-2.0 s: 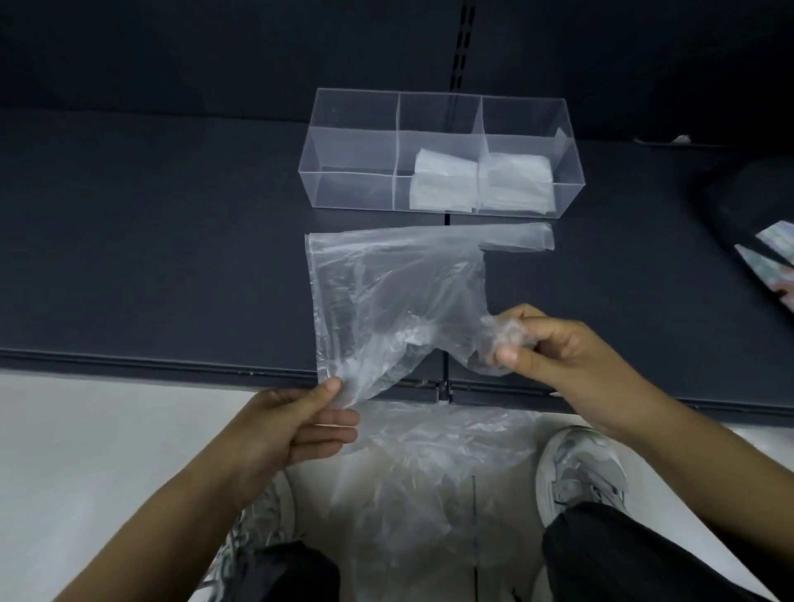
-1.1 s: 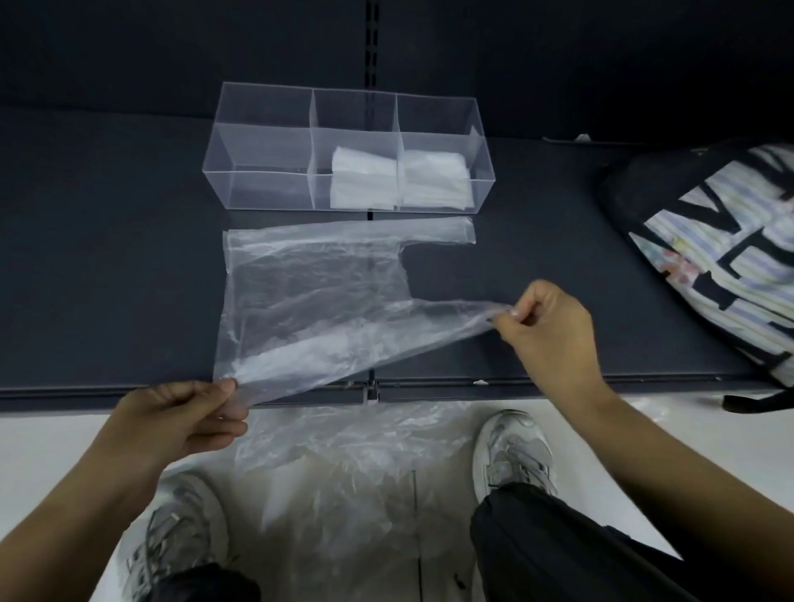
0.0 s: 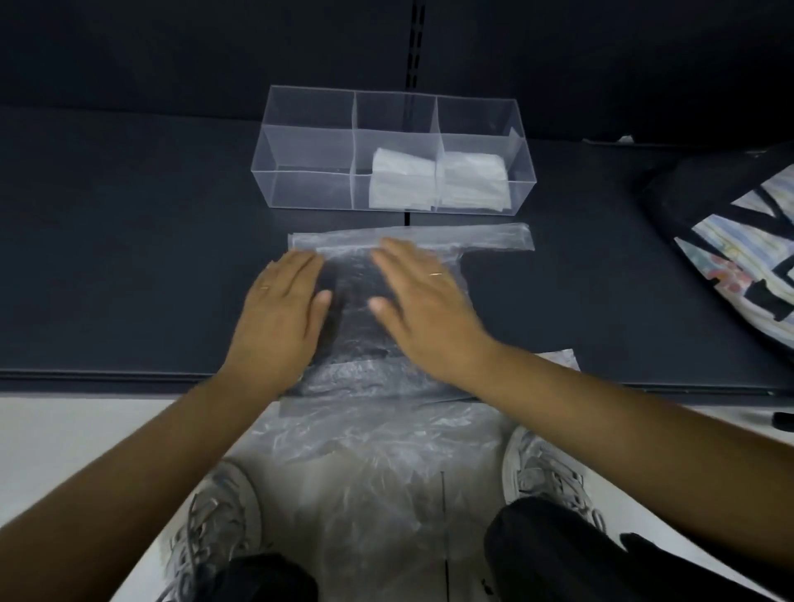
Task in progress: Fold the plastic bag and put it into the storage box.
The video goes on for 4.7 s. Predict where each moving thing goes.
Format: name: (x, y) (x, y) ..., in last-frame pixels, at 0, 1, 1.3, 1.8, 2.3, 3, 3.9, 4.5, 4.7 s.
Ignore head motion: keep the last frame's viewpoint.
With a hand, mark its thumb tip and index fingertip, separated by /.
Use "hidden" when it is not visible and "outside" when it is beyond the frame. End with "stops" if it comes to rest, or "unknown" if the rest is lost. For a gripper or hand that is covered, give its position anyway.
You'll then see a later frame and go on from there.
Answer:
clear plastic bag: (366, 317) (370, 312) (352, 316) (352, 286) (356, 284) (358, 299) (373, 290) stops
left hand: (321, 286)/(315, 260) (310, 404)/(331, 385) (285, 378)/(302, 376) (262, 258)/(261, 275) (313, 307)/(292, 260) (306, 343)/(259, 270) (331, 316)/(341, 307) (250, 267)/(264, 264) (411, 330)/(386, 276)
right hand: (375, 296)/(377, 249) (349, 426)/(361, 368) (443, 370)/(437, 368) (490, 254)/(490, 264) (478, 240)/(490, 222) (453, 286)/(462, 241) (406, 334)/(406, 298) (425, 275)/(435, 277) (434, 270)/(446, 262)

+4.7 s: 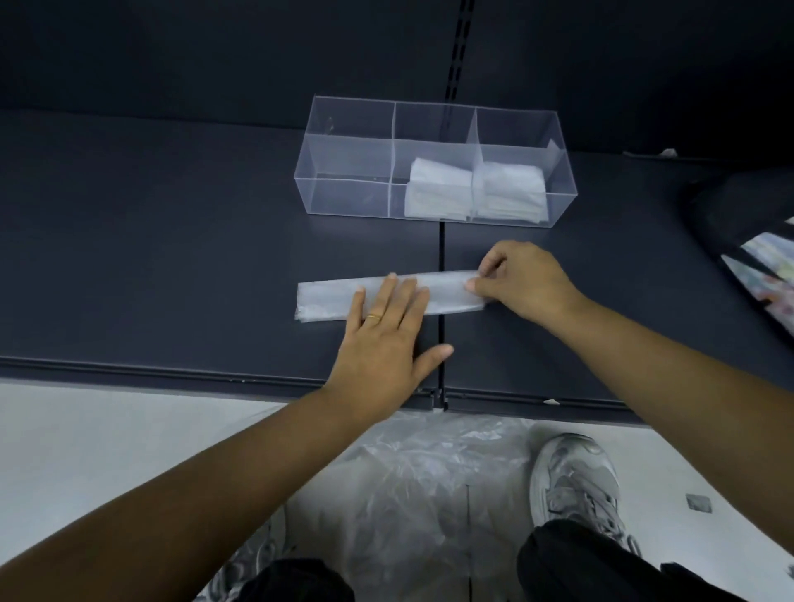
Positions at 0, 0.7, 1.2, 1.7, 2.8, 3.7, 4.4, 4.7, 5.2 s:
clear plastic bag: (409, 293) (434, 351) (423, 329) (429, 333) (395, 349) (393, 334) (384, 318) (395, 318) (393, 318)
left hand: (446, 340)/(421, 285) (515, 421)/(505, 347) (438, 318)/(467, 319) (473, 358)/(482, 357) (365, 293)/(377, 305) (424, 394)/(421, 352) (348, 295)/(358, 294) (387, 327)/(388, 288) (409, 345)/(366, 289)
right hand: (469, 280)/(481, 272) (543, 419)/(541, 401) (480, 418)/(434, 350) (456, 320)/(456, 307) (432, 377)/(433, 373) (441, 361)/(435, 361) (404, 321)/(411, 325) (410, 319)/(411, 319) (408, 316)/(414, 317)

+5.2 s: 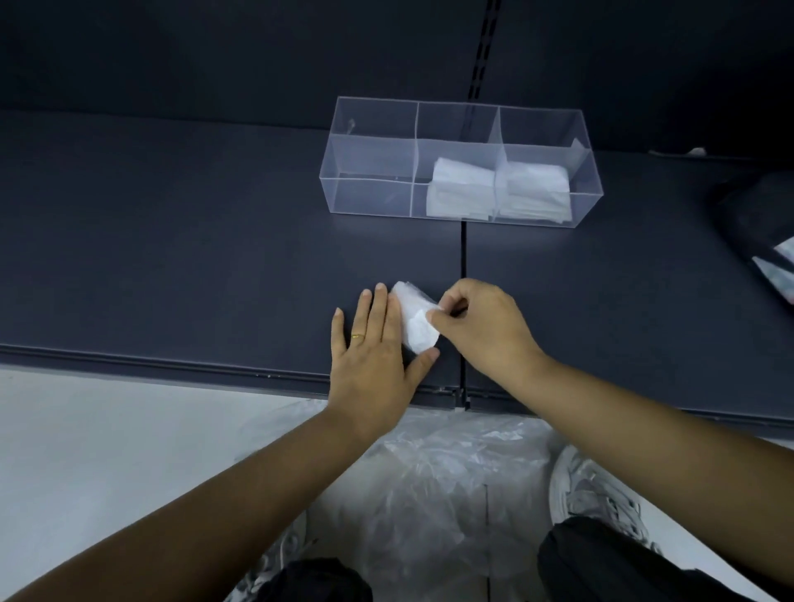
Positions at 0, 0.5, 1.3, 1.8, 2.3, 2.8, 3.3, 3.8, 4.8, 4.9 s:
clear plastic bag: (416, 317) (444, 290) (459, 181) (465, 186) stops
clear plastic bag: hidden hidden hidden hidden hidden (455, 367) (453, 367) (462, 350) (449, 359) (446, 364)
left hand: (432, 344)/(388, 288) (437, 278)/(431, 288) (399, 303)/(400, 310) (404, 352)/(407, 333) (423, 422)/(419, 357) (377, 300)/(384, 319) (471, 366)/(465, 370) (455, 316)/(433, 295) (377, 286)/(383, 292) (382, 286)/(384, 298)
right hand: (430, 315)/(437, 317) (464, 278)/(462, 257) (474, 155)/(461, 165) (426, 228)/(426, 231) (441, 433)/(434, 431) (535, 294)/(542, 243) (503, 355)/(496, 368) (479, 347)/(491, 319) (548, 282)/(535, 257) (505, 344)/(492, 304)

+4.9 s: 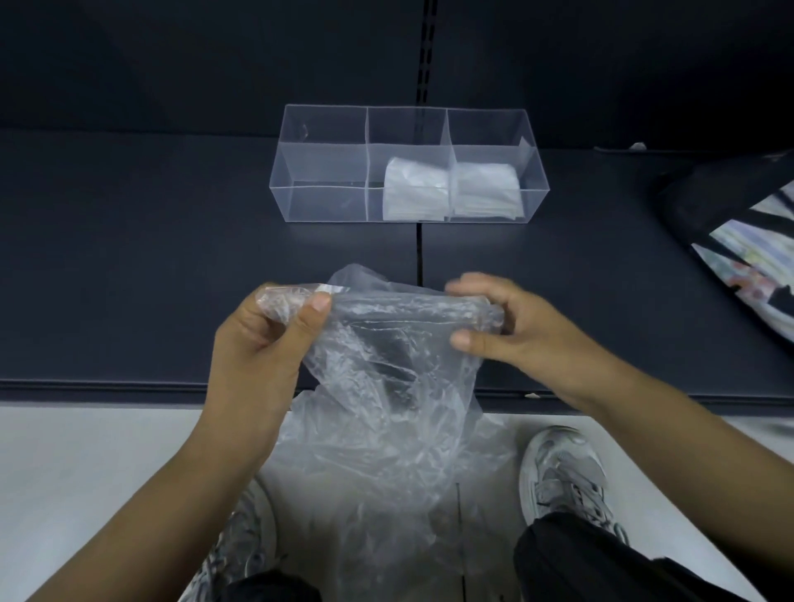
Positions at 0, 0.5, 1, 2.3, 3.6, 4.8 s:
clear plastic bag: (395, 366) (425, 390) (371, 331) (379, 321) (379, 305) (400, 316)
left hand: (322, 292)/(326, 304) (326, 285)/(303, 278) (313, 275)/(312, 296) (306, 234)/(305, 242) (290, 375)/(298, 383) (350, 366)/(330, 309)
right hand: (452, 342)/(442, 303) (469, 277)/(493, 306) (514, 247)/(522, 253) (527, 237)/(532, 219) (559, 341)/(556, 325) (439, 362)/(458, 314)

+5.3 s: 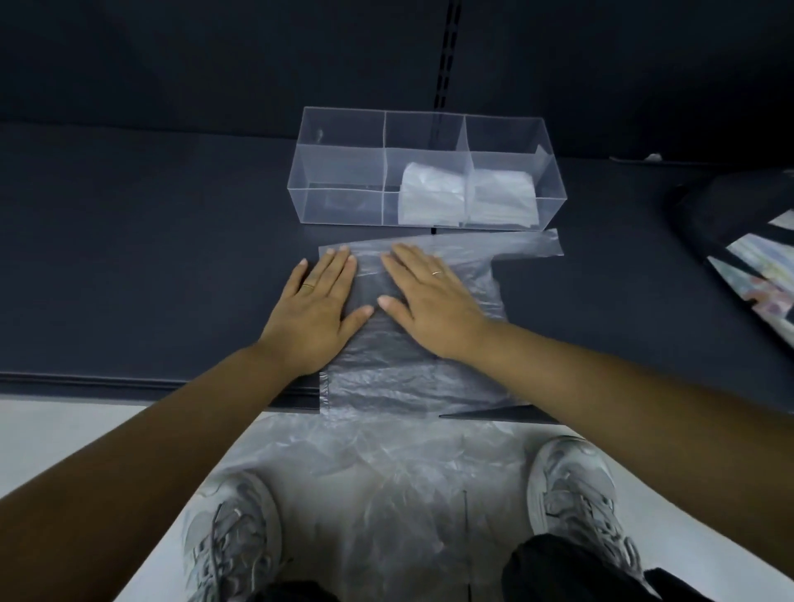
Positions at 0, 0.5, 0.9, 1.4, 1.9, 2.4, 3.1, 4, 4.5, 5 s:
clear plastic bag: (409, 325) (419, 323) (407, 328) (399, 329) (392, 311) (385, 313) (398, 316) (400, 318) (390, 311) (409, 308)
left hand: (368, 303)/(351, 252) (361, 415)/(360, 357) (353, 422)/(359, 409) (293, 322)/(300, 326) (288, 273)/(279, 265) (372, 345)/(357, 291) (371, 369)/(331, 286) (385, 352)/(389, 349) (272, 291)/(274, 276) (406, 373)/(386, 311)
right hand: (383, 294)/(390, 248) (504, 317)/(521, 271) (422, 425)/(417, 394) (552, 325)/(552, 339) (516, 276)/(535, 290) (367, 321)/(362, 276) (487, 320)/(497, 281) (446, 354)/(435, 326) (465, 286)/(464, 299) (507, 284)/(510, 262)

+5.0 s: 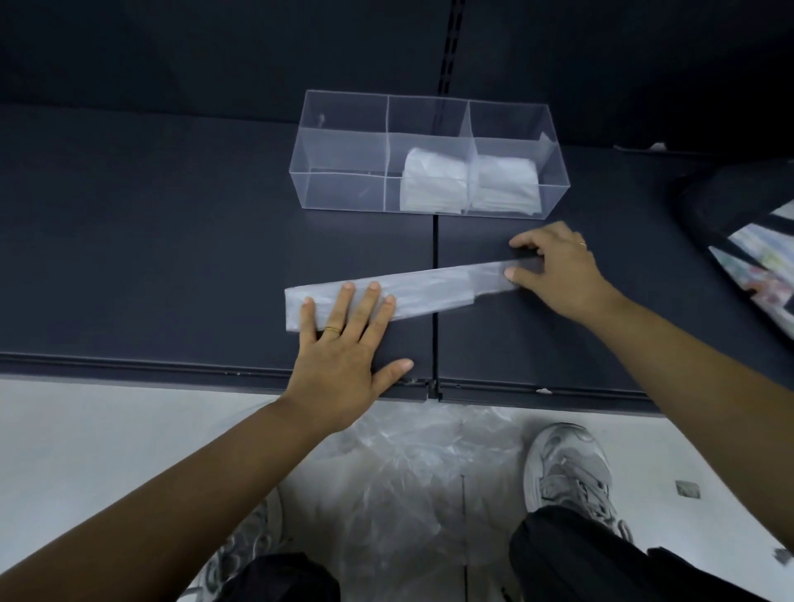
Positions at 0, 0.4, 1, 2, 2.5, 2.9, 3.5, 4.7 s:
clear plastic bag: (409, 294) (418, 295) (452, 358) (438, 350) (432, 340) (428, 318) (428, 327) (426, 273)
left hand: (407, 358)/(387, 297) (399, 354)/(387, 293) (515, 391)/(542, 366) (396, 296)/(397, 303) (461, 415)/(455, 354) (441, 329)/(419, 369) (423, 329)/(419, 292) (420, 271)/(410, 278)
right hand: (508, 271)/(511, 250) (531, 284)/(536, 280) (587, 358)/(557, 358) (478, 370)/(486, 368) (482, 356)/(476, 359) (460, 363)/(441, 329) (432, 321)/(440, 324) (438, 257)/(444, 257)

